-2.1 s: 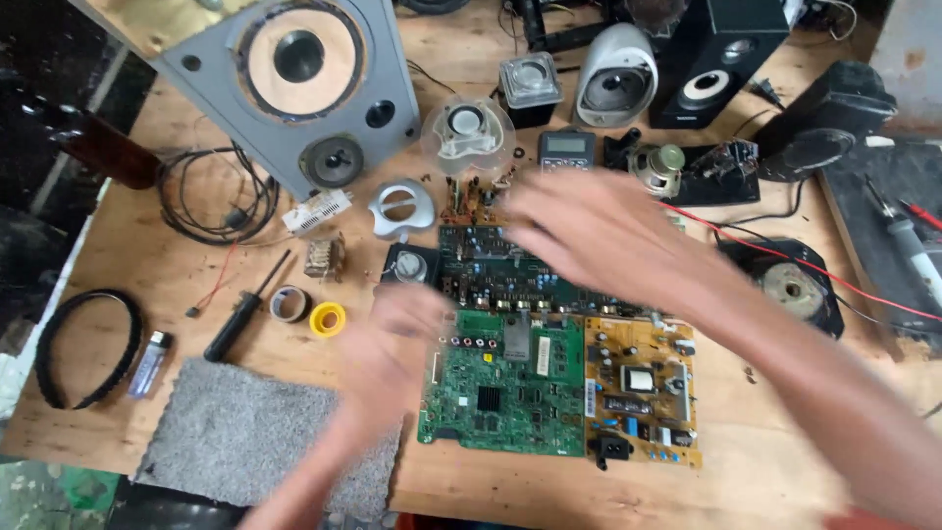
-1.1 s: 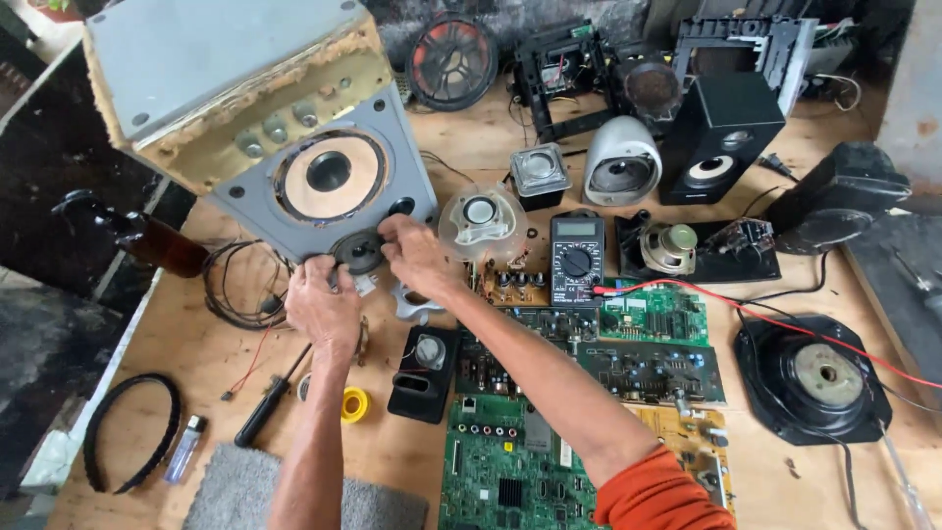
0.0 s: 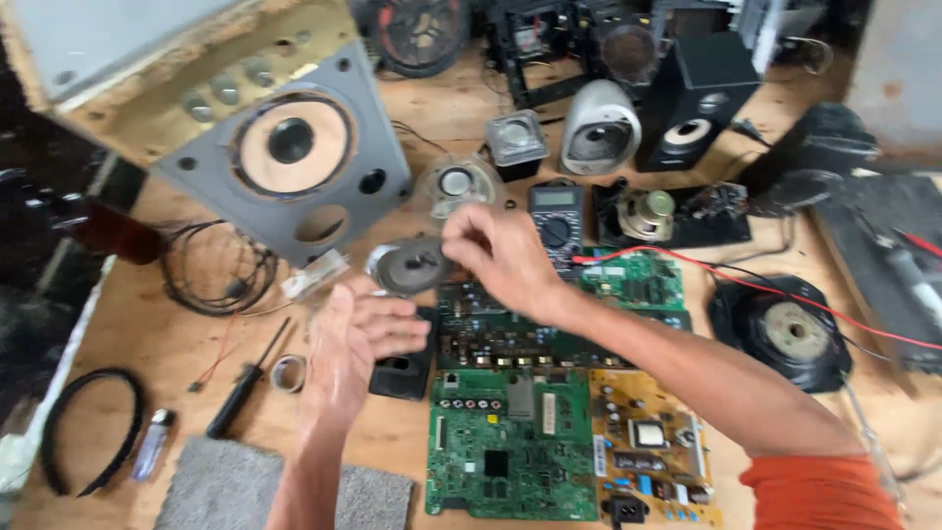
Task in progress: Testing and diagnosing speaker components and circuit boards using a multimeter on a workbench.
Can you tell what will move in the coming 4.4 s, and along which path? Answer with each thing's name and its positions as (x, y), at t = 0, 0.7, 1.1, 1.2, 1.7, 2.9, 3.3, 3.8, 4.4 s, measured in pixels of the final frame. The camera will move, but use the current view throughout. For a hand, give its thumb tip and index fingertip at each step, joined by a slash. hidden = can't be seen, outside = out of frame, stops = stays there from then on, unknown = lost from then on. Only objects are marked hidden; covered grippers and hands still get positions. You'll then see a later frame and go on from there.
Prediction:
small round speaker driver: (412, 265) (589, 327) (667, 343) (684, 344) (652, 331) (612, 332) (608, 333) (591, 326) (579, 326)
clear-handled tester screwdriver: (868, 439) (868, 439) (868, 439) (864, 421) (887, 418) (676, 309) (670, 311) (657, 306) (628, 313)
left hand: (344, 287)/(386, 285) (516, 306)/(551, 274) (581, 318)/(620, 296) (596, 319)/(638, 299) (583, 304)/(635, 297) (550, 295)/(594, 301) (545, 296)/(589, 306) (525, 295)/(566, 300) (517, 300)/(556, 297)
right hand: (445, 243)/(451, 245) (729, 329)/(704, 320) (889, 438)/(894, 443) (881, 446)/(891, 452) (907, 455)/(890, 426) (639, 347)/(648, 308) (630, 348)/(641, 313) (617, 357)/(629, 306) (596, 349)/(613, 299)

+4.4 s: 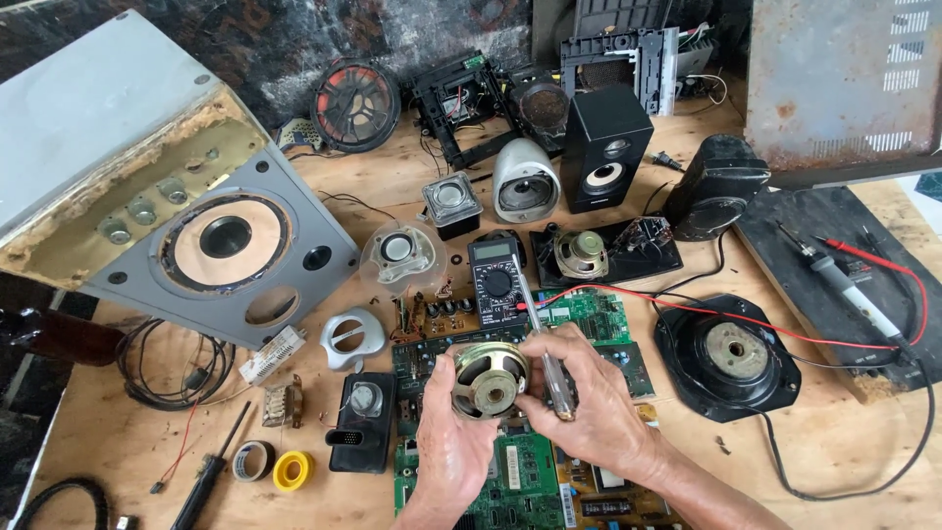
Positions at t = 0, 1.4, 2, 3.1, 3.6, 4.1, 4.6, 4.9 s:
small round speaker driver: (489, 381) (522, 373) (234, 428) (309, 512) (283, 400) (309, 389) (316, 395) (315, 397)
clear-handled tester screwdriver: (548, 358) (560, 346) (542, 357) (520, 394) (525, 393) (532, 382) stops
left hand: (439, 360)/(482, 350) (478, 341)/(541, 347) (184, 421)/(235, 391) (291, 477)/(301, 498) (252, 379)/(262, 396) (279, 366)/(288, 387) (274, 383)/(289, 384) (268, 398)/(287, 394)
right hand: (523, 397)/(526, 347) (562, 359)/(569, 336) (582, 356)/(574, 332) (580, 374)/(564, 364) (582, 371)/(567, 364) (591, 359)/(574, 361) (584, 363)/(565, 361) (583, 360)/(564, 363)

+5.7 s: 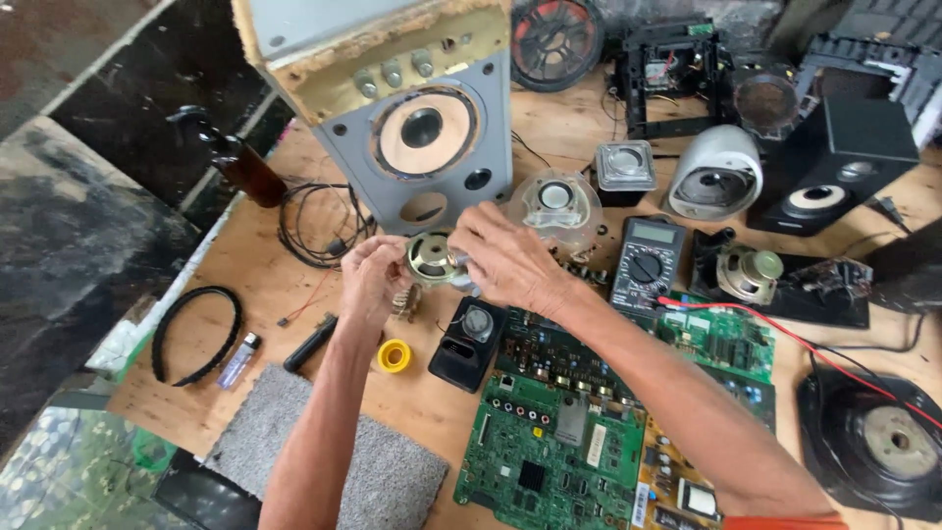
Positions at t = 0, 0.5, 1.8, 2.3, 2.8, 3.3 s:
small round speaker driver: (431, 256) (434, 221) (419, 217) stops
left hand: (400, 246)/(404, 244) (410, 244)/(414, 244) (403, 232)/(396, 238) (404, 228)/(368, 221) (409, 230)/(371, 207) (409, 231)/(369, 208)
right hand: (472, 260)/(465, 254) (481, 232)/(469, 225) (439, 201)/(446, 202) (437, 196)/(444, 198) (440, 198)/(450, 201) (446, 188)/(453, 202)

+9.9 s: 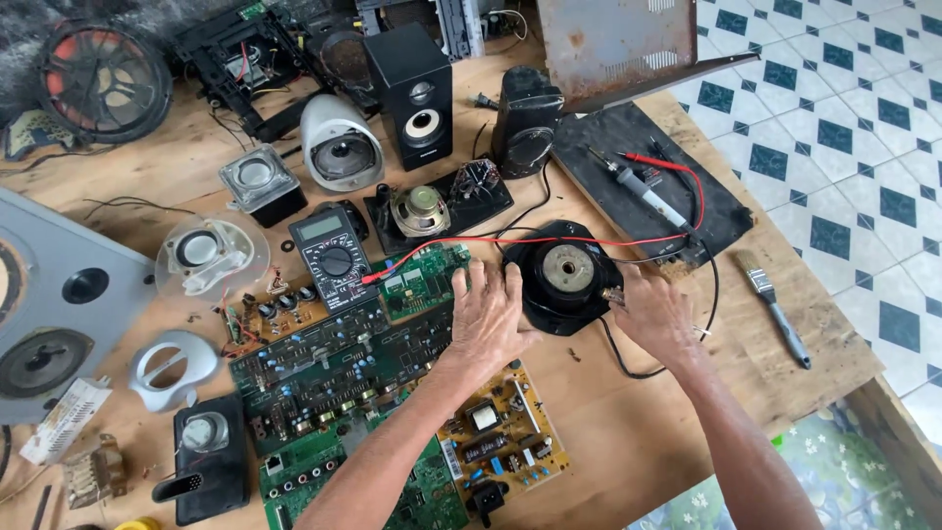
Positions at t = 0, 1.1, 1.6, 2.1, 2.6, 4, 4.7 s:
clear-handled tester screwdriver: (689, 325) (630, 330) (549, 283) (452, 249) (340, 209) (334, 177) (459, 159)
black digital multimeter: (334, 259) (334, 259) (334, 259) (334, 259) (334, 259) (322, 238) (322, 227)
left hand: (540, 340)/(508, 267) (530, 413)/(514, 358) (416, 424)/(393, 398) (286, 426)/(273, 408) (338, 342)/(300, 298) (302, 243)/(293, 203) (302, 228)/(286, 180)
right hand: (612, 304)/(621, 270) (612, 335)/(602, 317) (524, 297)/(508, 285) (445, 259)/(442, 258) (341, 222)/(342, 213) (336, 210)/(329, 186) (437, 184)/(447, 179)

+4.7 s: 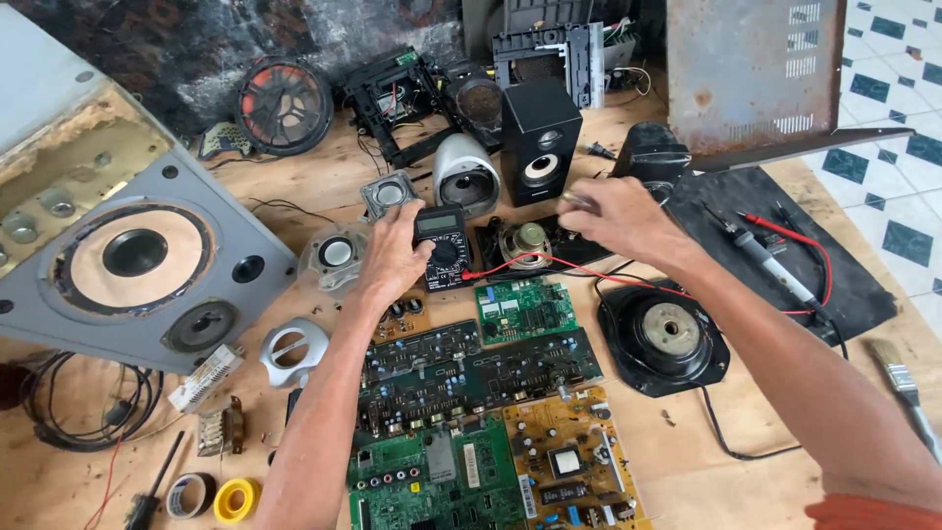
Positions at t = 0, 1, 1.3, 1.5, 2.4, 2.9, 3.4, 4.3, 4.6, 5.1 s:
clear-handled tester screwdriver: (580, 202) (626, 235) (661, 361) (621, 368) (634, 406) (627, 401) stops
grey soldering iron: (770, 266) (770, 266) (770, 266) (770, 266) (770, 266) (770, 266) (770, 266) (770, 266) (766, 257) (870, 367)
left hand: (429, 246)/(424, 202) (431, 238)/(418, 207) (424, 230)/(410, 206) (456, 254)/(438, 229) outside/(594, 514) (523, 529)/(520, 483) (486, 529)/(486, 476) (486, 517)/(482, 467) (485, 516)/(481, 467) (474, 514)/(469, 465)
right hand: (559, 223)/(567, 219) (605, 244)/(613, 251) (639, 362)/(629, 346) (660, 417)/(621, 403) (675, 446)/(628, 405) (826, 234)/(830, 217) (805, 247)/(792, 236) (850, 275)/(833, 272) (763, 277)/(785, 274) (861, 373)/(876, 368)

